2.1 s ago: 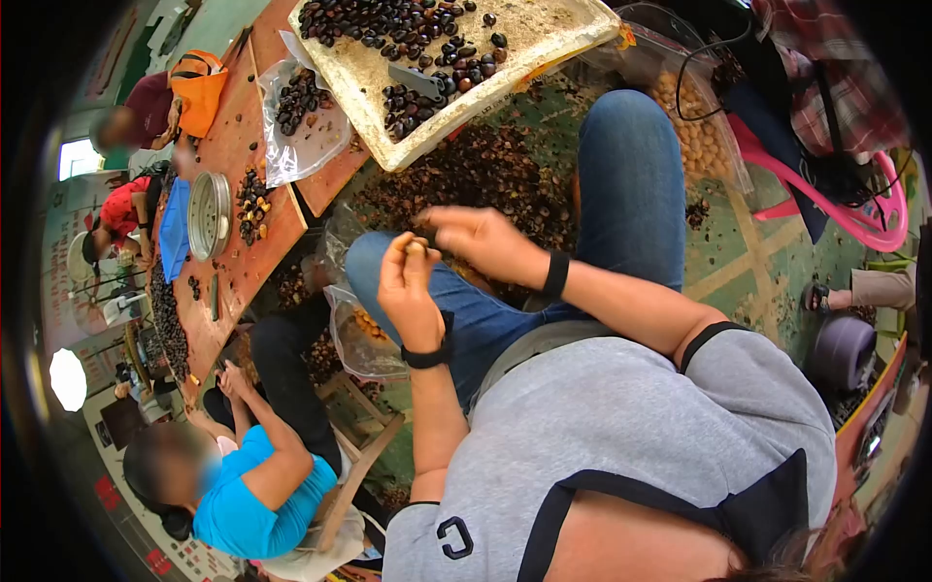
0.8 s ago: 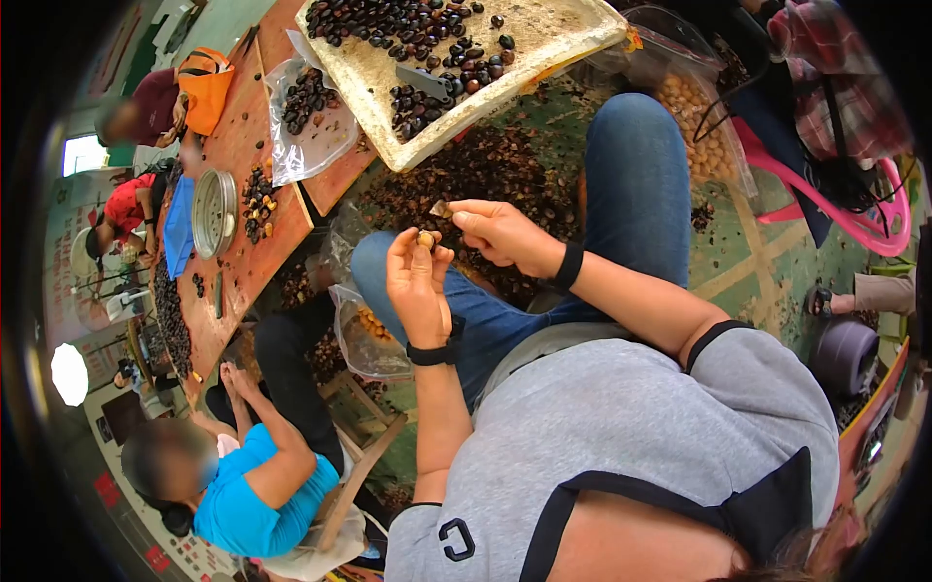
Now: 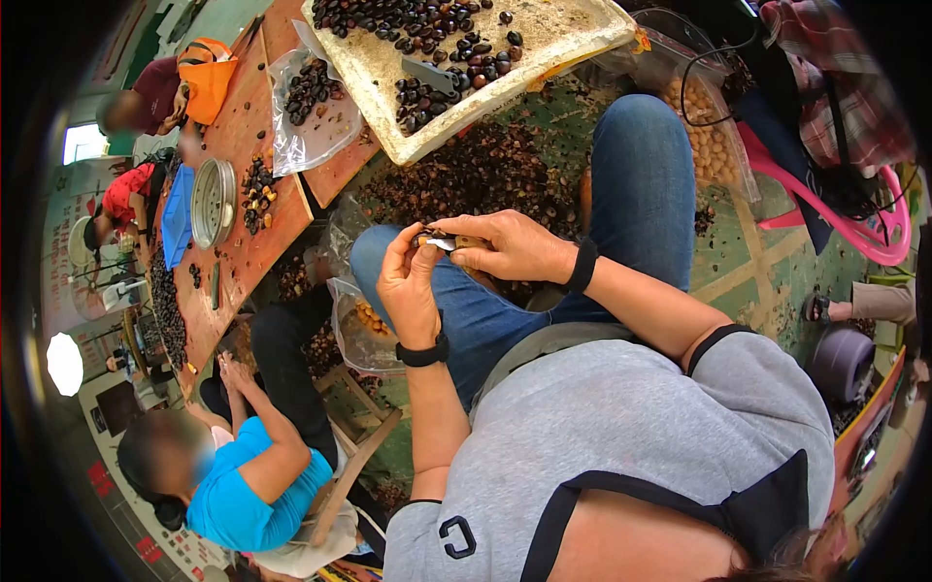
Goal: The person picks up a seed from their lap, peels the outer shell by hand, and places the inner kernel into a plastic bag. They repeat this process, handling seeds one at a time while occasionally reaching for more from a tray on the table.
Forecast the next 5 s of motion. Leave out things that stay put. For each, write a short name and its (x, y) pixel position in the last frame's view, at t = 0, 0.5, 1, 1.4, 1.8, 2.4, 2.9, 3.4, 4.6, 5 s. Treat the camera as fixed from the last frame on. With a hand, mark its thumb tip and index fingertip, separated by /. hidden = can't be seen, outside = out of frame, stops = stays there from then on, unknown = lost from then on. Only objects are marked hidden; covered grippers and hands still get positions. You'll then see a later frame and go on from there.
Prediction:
small peeling knife: (454, 243) (449, 237) (451, 224) (454, 234) (451, 231) (456, 231) (451, 231) (452, 232) (456, 236) (454, 220)
right hand: (459, 261)/(440, 230) (452, 245)/(438, 224) (464, 228)/(449, 231) (451, 248)/(433, 217) (458, 240)/(436, 237) (456, 239)/(436, 223) (454, 237)/(435, 223) (456, 240)/(434, 224) (456, 251)/(436, 223) (451, 236)/(435, 205)

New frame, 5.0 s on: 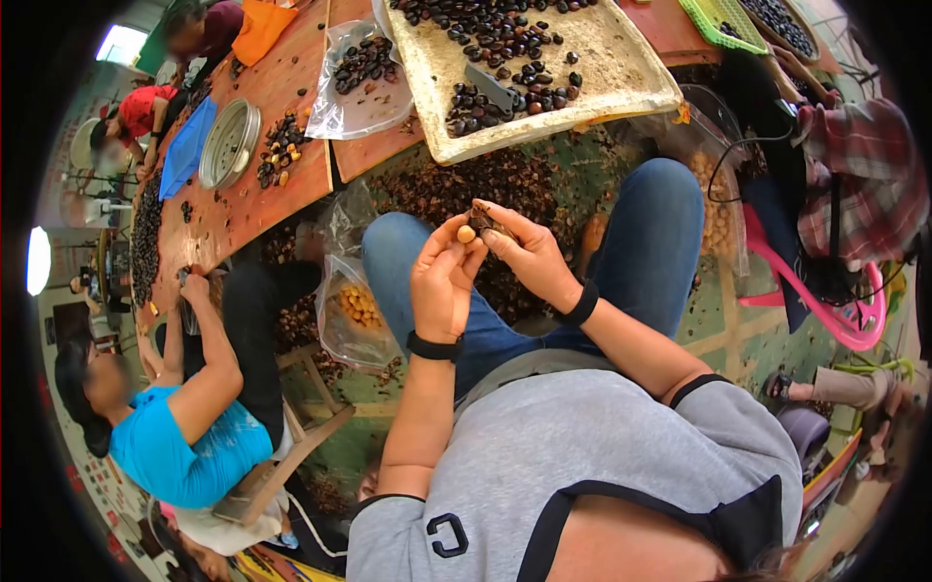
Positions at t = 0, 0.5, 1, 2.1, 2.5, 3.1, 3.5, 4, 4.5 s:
small peeling knife: (491, 226) (481, 222) (482, 242) (485, 212) (469, 190) (472, 188) (454, 227) stops
dark-shelled seed with yellow kernel: hidden hidden hidden (363, 108) (446, 173) (439, 210) (435, 216) (437, 219) (441, 224)
left hand: (455, 239)/(460, 215) (330, 303)/(331, 291) (315, 201)/(317, 190) (376, 114)/(362, 94) (450, 189)/(440, 163) (442, 221)/(433, 203) (432, 227)/(425, 207) (439, 229)/(431, 212) (443, 232)/(436, 215)
right hand: (485, 239)/(475, 207) (488, 236)/(477, 214) (473, 253)/(479, 225) (474, 219)/(481, 222) (476, 209)/(461, 161) (484, 208)/(470, 185) (459, 245)/(448, 211) (461, 242)/(449, 213) (467, 240)/(454, 215)

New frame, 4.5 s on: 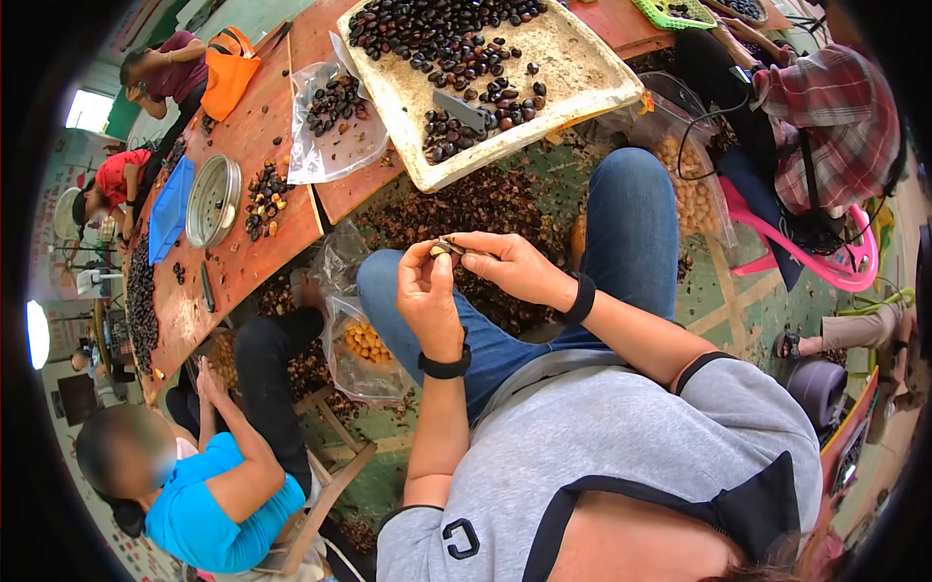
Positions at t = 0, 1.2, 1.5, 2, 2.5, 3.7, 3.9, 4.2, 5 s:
small peeling knife: (457, 249) (449, 255) (447, 258) (447, 253) (461, 268) (460, 268) (454, 257) (451, 251) (463, 243)
dark-shelled seed with yellow kernel: (438, 249) (430, 254) (430, 249) (427, 254) (445, 260) (444, 262) (443, 264) (421, 258) (432, 250)
left hand: (441, 257)/(432, 242) (430, 259)/(421, 247) (429, 255)/(425, 244) (425, 264)/(420, 250) (445, 269)/(437, 249) (444, 270)/(439, 253) (442, 270)/(435, 254) (415, 269)/(411, 262) (430, 260)/(427, 245)
right hand: (466, 260)/(449, 239) (456, 266)/(444, 255) (459, 266)/(443, 234) (462, 272)/(450, 242) (474, 285)/(458, 256) (471, 278)/(449, 253) (463, 262)/(443, 242) (463, 263)/(448, 233) (472, 259)/(454, 233)

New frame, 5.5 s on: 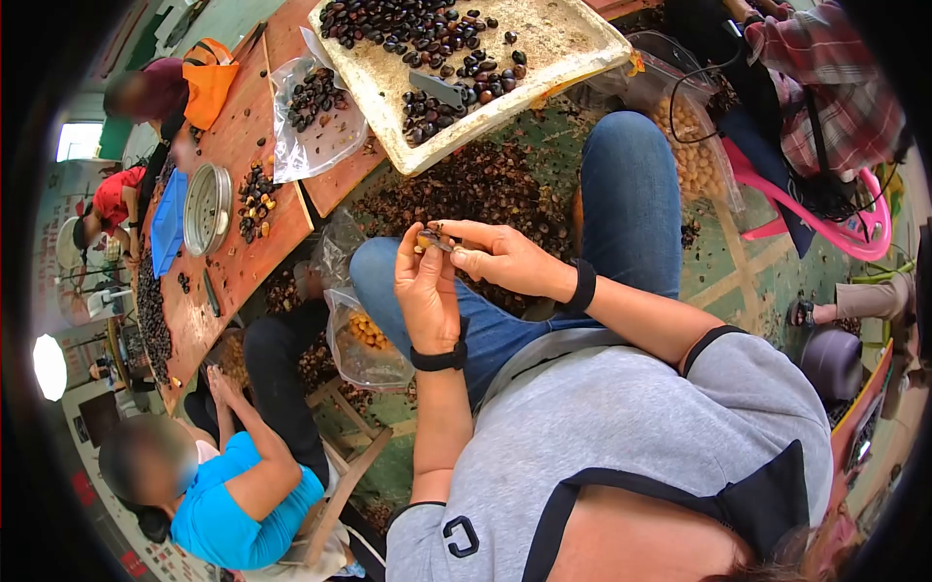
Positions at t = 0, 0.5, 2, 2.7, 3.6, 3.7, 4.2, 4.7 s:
left hand: (432, 245)/(419, 224) (434, 248)/(420, 229) (428, 250)/(418, 231) (423, 254)/(415, 238) (417, 258)/(410, 241) (415, 258)/(410, 241) (425, 258)/(418, 241) (415, 255)/(414, 236)

